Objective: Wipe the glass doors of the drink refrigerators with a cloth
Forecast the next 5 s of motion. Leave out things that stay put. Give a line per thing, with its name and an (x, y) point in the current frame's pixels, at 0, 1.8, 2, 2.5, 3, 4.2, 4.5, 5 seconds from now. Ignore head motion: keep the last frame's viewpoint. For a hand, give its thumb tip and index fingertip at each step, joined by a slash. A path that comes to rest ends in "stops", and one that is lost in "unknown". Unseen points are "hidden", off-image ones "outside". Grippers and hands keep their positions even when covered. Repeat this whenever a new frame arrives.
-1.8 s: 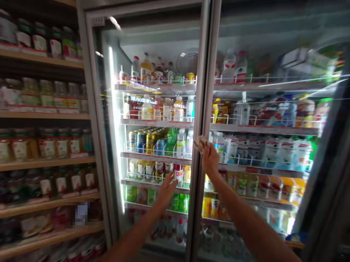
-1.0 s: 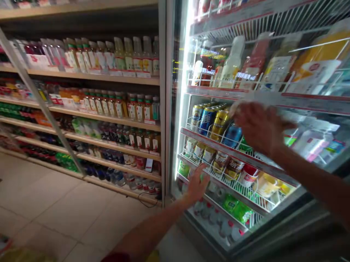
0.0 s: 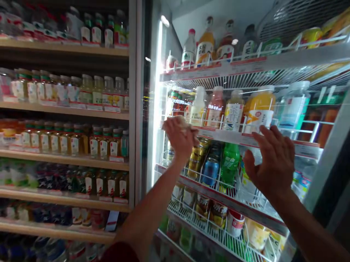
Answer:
crumpled off-white cloth: hidden (197, 89) (296, 108) (240, 109) (176, 125) (199, 105) (205, 136) (194, 149)
right hand: (248, 152)/(255, 132) (312, 135)/outside (322, 135)/outside (323, 135)/outside (313, 137)/(345, 103) (326, 146)/outside (318, 149)/outside (323, 147)/(333, 120)

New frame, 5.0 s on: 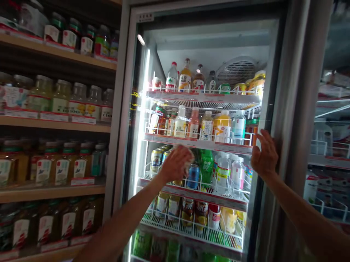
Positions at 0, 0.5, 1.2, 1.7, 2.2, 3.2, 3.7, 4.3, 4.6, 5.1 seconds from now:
crumpled off-white cloth: (185, 156) (181, 161) (147, 154) (142, 171) (135, 172) (156, 158) (226, 143) (255, 113) (184, 134) (182, 122)
left hand: (182, 165)/(187, 154) (178, 170)/(185, 158) (153, 159)/(147, 146) (145, 172)/(134, 162) (139, 175)/(130, 165) (159, 164)/(157, 149) (226, 146)/(225, 137) (170, 135)/(163, 123) (169, 141)/(163, 127) (166, 144)/(161, 130)

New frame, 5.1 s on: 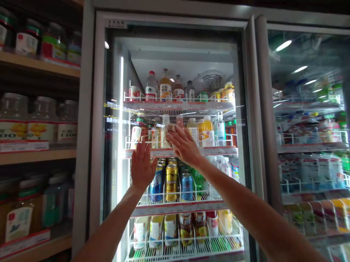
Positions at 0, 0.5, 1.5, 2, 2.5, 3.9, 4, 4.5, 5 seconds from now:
crumpled off-white cloth: (172, 132) (159, 145) (193, 172) (191, 176) (187, 188) (208, 179) (198, 217) (244, 224) (234, 227)
left hand: (157, 159)/(150, 144) (154, 163)/(149, 149) (158, 179)/(152, 166) (158, 181)/(152, 167) (157, 183)/(152, 168) (156, 195)/(152, 176) (155, 195)/(151, 177) (158, 204)/(152, 188) (160, 221)/(158, 207)
right hand: (178, 145)/(169, 134) (165, 157)/(156, 146) (199, 184)/(194, 171) (195, 189)/(190, 176) (192, 201)/(186, 189) (205, 211)/(200, 197) (203, 230)/(195, 220) (243, 232)/(240, 218) (233, 239)/(228, 224)

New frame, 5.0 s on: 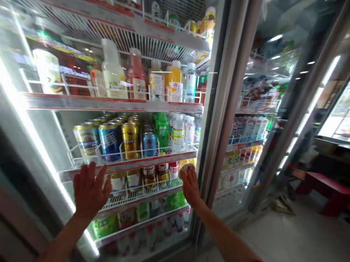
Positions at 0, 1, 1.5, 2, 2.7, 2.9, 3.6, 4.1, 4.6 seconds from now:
crumpled off-white cloth: (186, 171) (153, 163) (169, 151) (201, 156) (189, 166) (198, 131) (136, 176) (119, 189) (112, 159)
left hand: (111, 178)/(104, 166) (103, 196)/(102, 183) (104, 200)/(102, 186) (105, 199)/(103, 186) (107, 201)/(103, 187) (108, 200)/(104, 186) (100, 205)/(103, 190) (78, 203)/(74, 187) (104, 192)/(98, 176)
right hand: (185, 179)/(182, 170) (158, 174)/(147, 169) (170, 165)/(162, 158) (198, 166)/(197, 156) (190, 172)/(185, 164) (193, 146)/(192, 133) (146, 179)/(134, 175) (131, 192)/(115, 189) (120, 174)/(105, 165)

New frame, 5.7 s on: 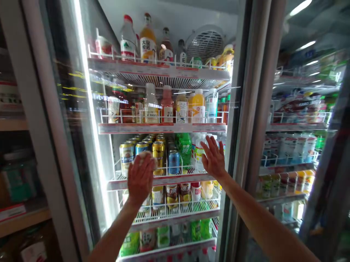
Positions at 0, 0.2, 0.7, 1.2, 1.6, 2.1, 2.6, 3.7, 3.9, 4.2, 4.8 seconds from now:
crumpled off-white cloth: (145, 160) (109, 158) (101, 163) (106, 133) (129, 135) (121, 146) (118, 152) (94, 126) (168, 139) (91, 108) (151, 104)
left hand: (149, 169)/(149, 158) (131, 166)/(126, 155) (120, 167)/(115, 154) (133, 143)/(131, 130) (142, 146)/(144, 135) (133, 159)/(136, 148) (127, 164)/(129, 154) (118, 133)/(116, 119) (164, 146)/(170, 138) (117, 117)/(113, 105) (157, 117)/(161, 107)
right hand: (204, 154)/(202, 142) (203, 154)/(202, 142) (204, 154)/(201, 142) (206, 153)/(208, 140) stops

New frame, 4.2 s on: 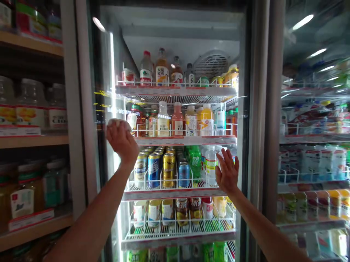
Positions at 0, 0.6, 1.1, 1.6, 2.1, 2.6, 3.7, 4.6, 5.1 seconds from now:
crumpled off-white cloth: (118, 127) (166, 122) (154, 119) (170, 140) (165, 162) (162, 174) (125, 169) (232, 148) (240, 151)
left hand: (137, 133)/(134, 123) (170, 133)/(174, 124) (164, 131)/(167, 122) (171, 154)/(177, 145) (162, 174)/(169, 166) (156, 183)/(163, 176) (135, 180)/(139, 168) (161, 169)/(157, 156) (161, 170)/(156, 157)

